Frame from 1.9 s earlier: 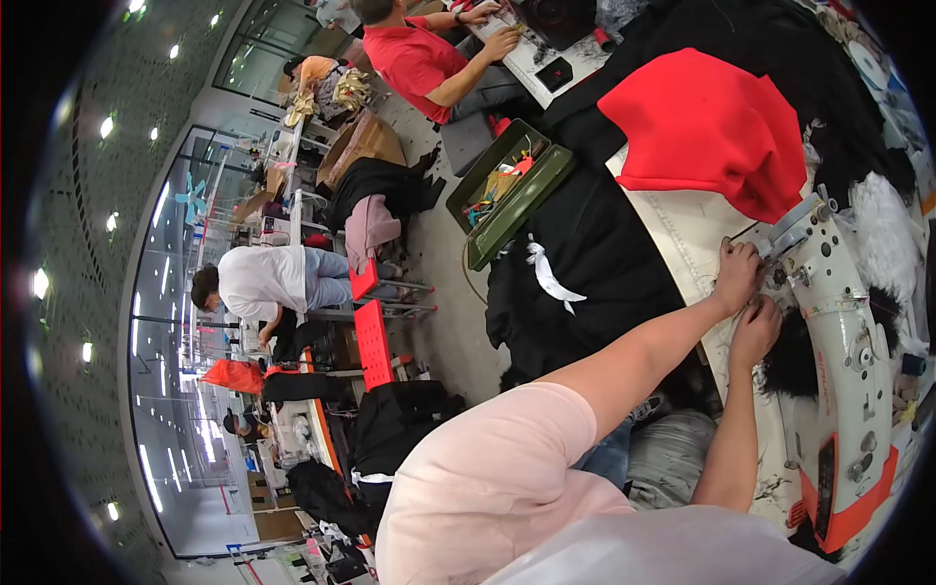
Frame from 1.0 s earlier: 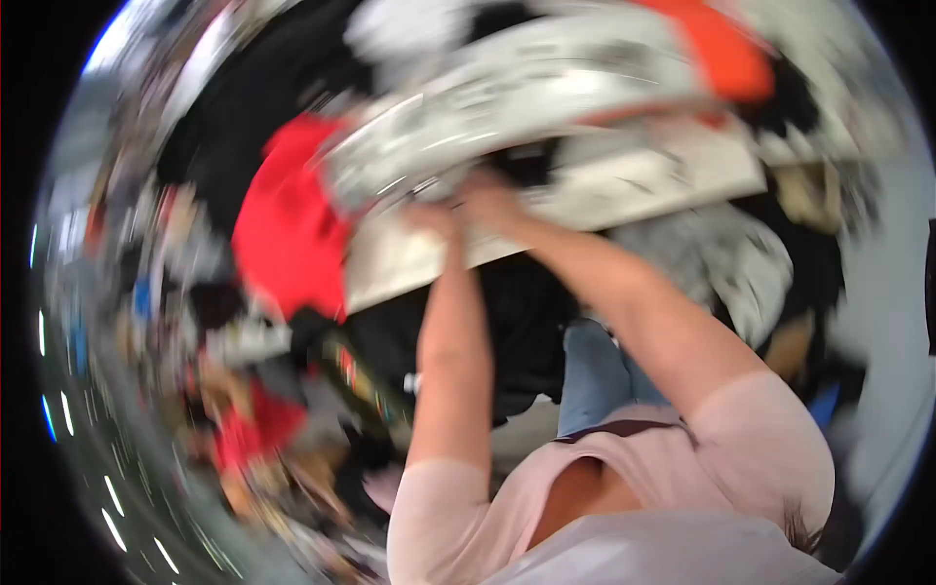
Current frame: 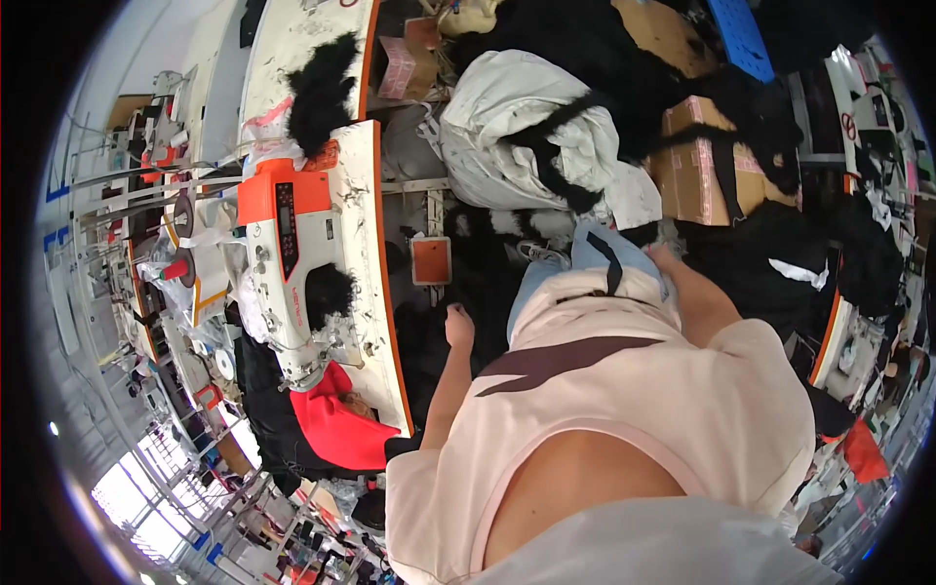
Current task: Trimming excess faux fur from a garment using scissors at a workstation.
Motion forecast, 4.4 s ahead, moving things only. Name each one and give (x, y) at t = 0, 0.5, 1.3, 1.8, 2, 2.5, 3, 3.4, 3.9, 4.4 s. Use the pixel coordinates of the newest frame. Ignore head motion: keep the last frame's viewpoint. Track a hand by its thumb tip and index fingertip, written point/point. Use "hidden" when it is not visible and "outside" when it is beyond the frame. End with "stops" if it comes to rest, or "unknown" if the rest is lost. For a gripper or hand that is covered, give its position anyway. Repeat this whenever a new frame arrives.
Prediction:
left hand: (462, 302)/(460, 307) (507, 303)/(502, 301) (581, 302)/(588, 305) (618, 308)/(621, 308) (617, 310)/(618, 309) (575, 309)/(574, 311) (548, 226)/(553, 245) (598, 219)/(594, 230) (627, 247)/(627, 257) (587, 216)/(589, 222)
right hand: (639, 258)/(645, 255) (618, 207)/(623, 213) (608, 147)/(604, 144) (603, 173)/(608, 174) (619, 164)/(626, 159) (645, 171)/(642, 172) (711, 215)/(713, 222) (704, 131)/(700, 131) (677, 105)/(678, 108) (712, 125)/(714, 132)

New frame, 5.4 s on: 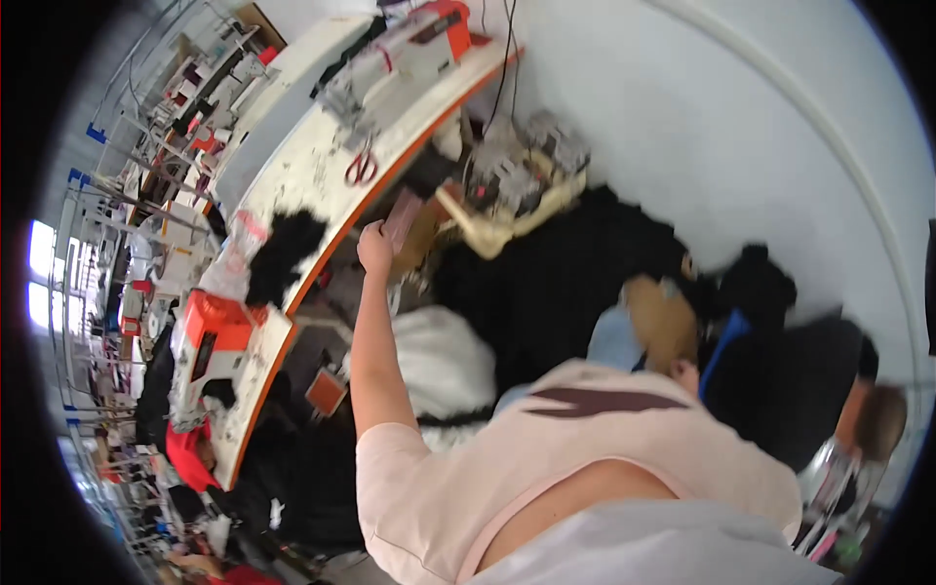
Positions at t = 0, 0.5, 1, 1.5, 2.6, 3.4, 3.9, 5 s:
left hand: (389, 229)/(385, 230) (416, 146)/(406, 133) (420, 148)/(409, 140) (431, 131)/(412, 125) (455, 508)/(454, 510) (406, 525)/(405, 527) (370, 504)/(368, 501) (274, 528)/(280, 528)
right hand: (670, 365)/(672, 366) (632, 60)/(621, 46) outside (598, 118)/(598, 123) (551, 387)/(563, 388) (512, 471)/(513, 461) (500, 494)/(504, 488) (331, 424)/(338, 420)

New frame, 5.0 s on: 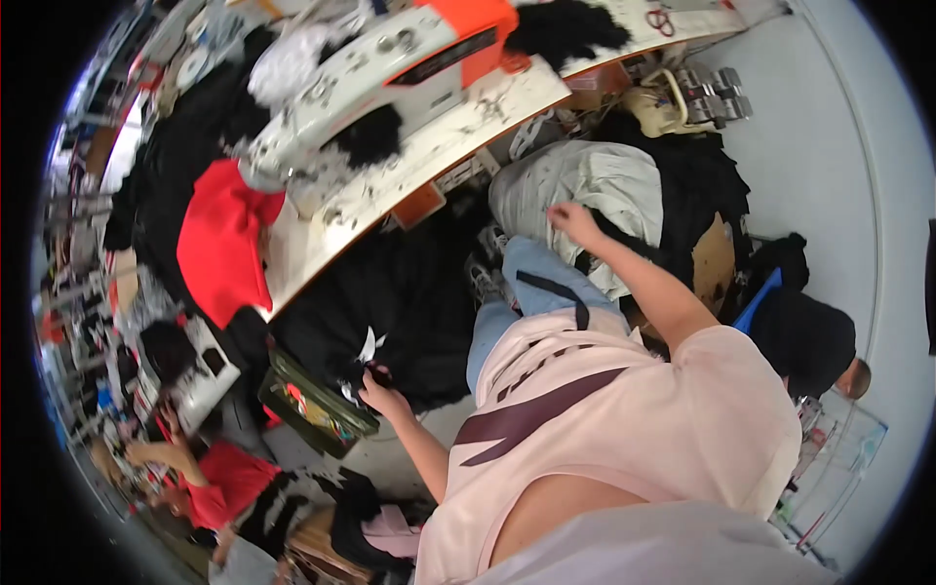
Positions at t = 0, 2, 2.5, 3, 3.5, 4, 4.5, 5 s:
red-handled scissors: (661, 19) (535, 129) (523, 152) (523, 146) (525, 135) (505, 127) stops
black faux fur strip: hidden (498, 174) (493, 191) (484, 189) (472, 180) (443, 170) (444, 173) (436, 175)
left hand: (363, 370)/(372, 370) (497, 184)/(489, 192) (480, 200)/(471, 209) (473, 202)/(466, 205) (446, 203)/(440, 201) (406, 204)/(400, 204) (396, 209)/(389, 207) (382, 217)/(375, 214)
right hand: (548, 215)/(549, 214) (515, 152)/(516, 150) (511, 175)/(516, 166) (503, 177)/(514, 168) (503, 160)/(512, 153) (493, 140)/(498, 130) (491, 133)/(499, 130) (495, 133)/(500, 129)

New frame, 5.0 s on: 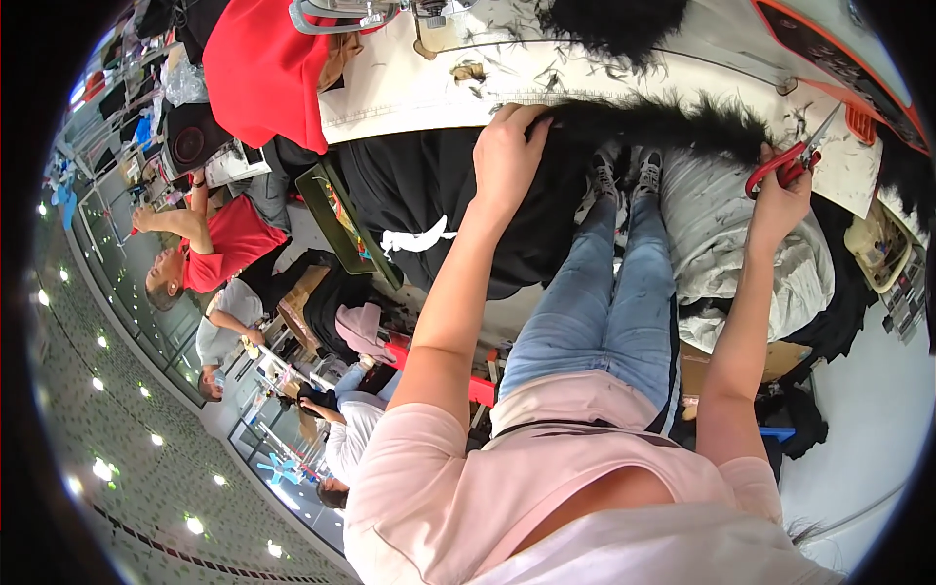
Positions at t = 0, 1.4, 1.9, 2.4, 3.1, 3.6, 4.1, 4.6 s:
red-handled scissors: (793, 158) (667, 165) (670, 165) (671, 163) (673, 153) (693, 151) (741, 183) (785, 174)
black faux fur strip: (661, 124) (726, 94) (729, 94) (730, 95) (730, 82) (740, 78) stops
black faux fur strip: hidden hidden hidden hidden hidden (613, 126) (675, 171) (675, 144)
left hand: (548, 123)/(542, 110) (637, 73)/(622, 62) (639, 73)/(617, 57) (636, 75)/(621, 60) (634, 69)/(624, 61) (612, 124)/(621, 96) (657, 174)/(662, 155) (591, 141)/(586, 131)
right hand: (768, 151)/(775, 151) (653, 173)/(656, 202) (652, 173)/(654, 191) (656, 170)/(658, 185) (650, 156)/(662, 179) (654, 164)/(669, 159) (699, 180)/(717, 178) (754, 163)/(766, 168)

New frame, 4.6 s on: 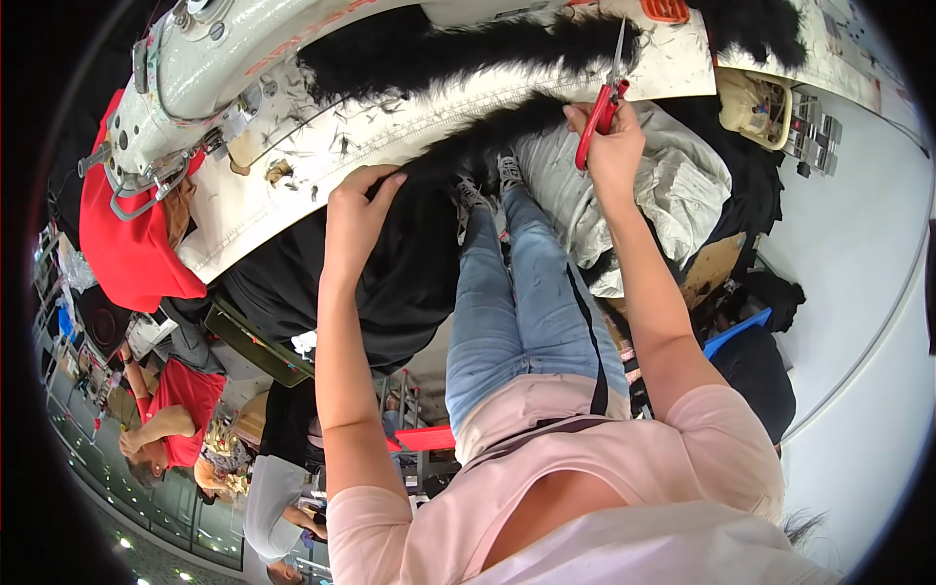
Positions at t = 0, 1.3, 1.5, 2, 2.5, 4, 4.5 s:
red-handled scissors: (605, 101) (613, 86) (614, 85) (577, 114) (470, 157) (470, 151) (465, 138)
black faux fur strip: (480, 137) (478, 123) (478, 118) (509, 59) (522, 60) (523, 57) (535, 32)
left hand: (400, 179)/(394, 172) (357, 179)/(350, 170) (358, 175)/(352, 168) (388, 106)/(370, 101) (395, 103)/(379, 100) (394, 103)/(377, 95) (357, 122)/(350, 111)
right hand: (569, 110)/(585, 106) (581, 93)/(594, 92) (582, 93)/(595, 90) (552, 124)/(556, 115) (451, 175)/(477, 186) (452, 168)/(483, 179) (442, 151)/(487, 179)

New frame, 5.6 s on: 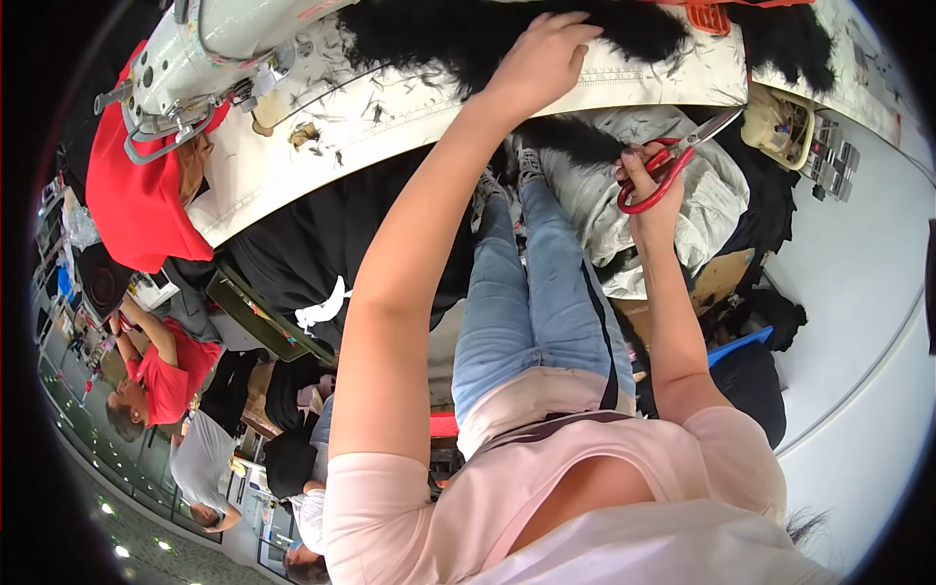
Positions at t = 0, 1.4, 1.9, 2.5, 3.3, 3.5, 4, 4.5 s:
red-handled scissors: (671, 161) (654, 99) (650, 96) (650, 96) (651, 99) (710, 109) (530, 142) (507, 133)
black faux fur strip: (570, 140) (520, 114) (514, 115) (510, 108) (498, 103) (529, 74) (550, 29) (553, 30)
left hand: (586, 43)/(596, 27) (425, 152)/(413, 147) (421, 154)/(413, 150) (410, 147)/(404, 139) (393, 142)/(384, 136) (402, 110)/(393, 103) (438, 69)/(419, 60) (437, 67)/(416, 59)
right hand: (625, 156)/(640, 146) (622, 93)/(637, 93) (618, 90)/(632, 90) (620, 90)/(634, 90) (622, 90)/(636, 87) (668, 82)/(682, 88) (516, 165)/(523, 158) (487, 148)/(519, 174)

